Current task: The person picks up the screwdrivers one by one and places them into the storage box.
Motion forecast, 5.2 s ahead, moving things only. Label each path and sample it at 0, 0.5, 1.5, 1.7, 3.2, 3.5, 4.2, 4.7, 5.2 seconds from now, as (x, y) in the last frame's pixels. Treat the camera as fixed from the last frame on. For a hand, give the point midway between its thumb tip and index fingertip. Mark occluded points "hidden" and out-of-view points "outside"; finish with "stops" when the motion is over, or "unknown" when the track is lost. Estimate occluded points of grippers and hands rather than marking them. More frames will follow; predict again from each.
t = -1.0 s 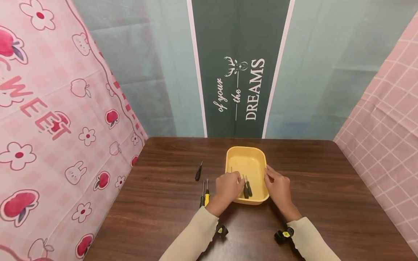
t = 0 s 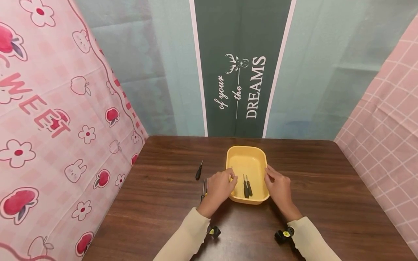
left hand: (240, 180) (235, 176) (226, 172) (223, 173) (213, 172) (211, 172) (208, 170) (205, 171) (203, 171)

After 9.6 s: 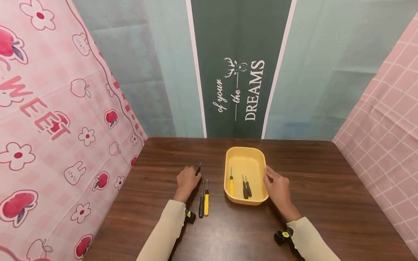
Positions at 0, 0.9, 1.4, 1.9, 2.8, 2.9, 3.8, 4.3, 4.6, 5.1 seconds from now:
small black-handled screwdriver: (199, 170) (199, 170) (201, 169) (203, 168) (206, 167) (206, 167) (209, 168) (211, 167) (212, 168) (215, 168)
left hand: (201, 177) (202, 177) (204, 175) (207, 174) (210, 173) (210, 173) (213, 173) (215, 174) (216, 175) (219, 175)

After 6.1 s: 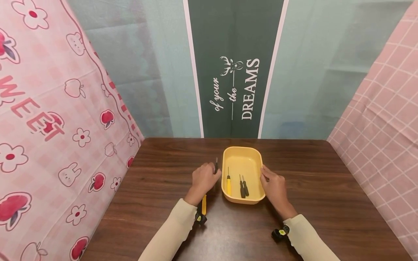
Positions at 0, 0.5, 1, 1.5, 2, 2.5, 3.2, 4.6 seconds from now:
small black-handled screwdriver: (216, 167) (218, 168) (221, 167) (222, 167) (225, 168) (228, 169) (231, 169) (237, 171)
left hand: (220, 174) (222, 174) (224, 173) (226, 174) (229, 174) (232, 175) (236, 175) (242, 178)

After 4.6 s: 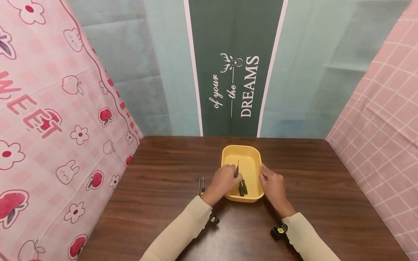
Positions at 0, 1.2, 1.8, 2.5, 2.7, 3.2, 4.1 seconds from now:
small black-handled screwdriver: (236, 171) (237, 175) (238, 178) (239, 178) (239, 179) (239, 181) (239, 184)
left hand: (241, 177) (241, 181) (242, 184) (242, 185) (241, 185) (241, 186) (242, 190)

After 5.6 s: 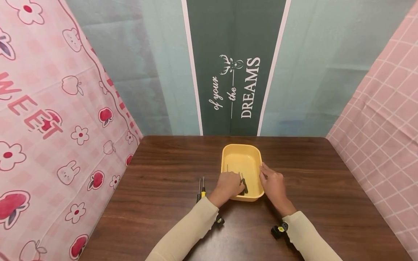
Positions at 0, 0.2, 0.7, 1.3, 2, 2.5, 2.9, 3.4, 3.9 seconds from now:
left hand: (243, 188) (243, 188) (242, 188) (241, 188) (242, 186) (243, 186) (244, 184) (246, 181) (245, 179)

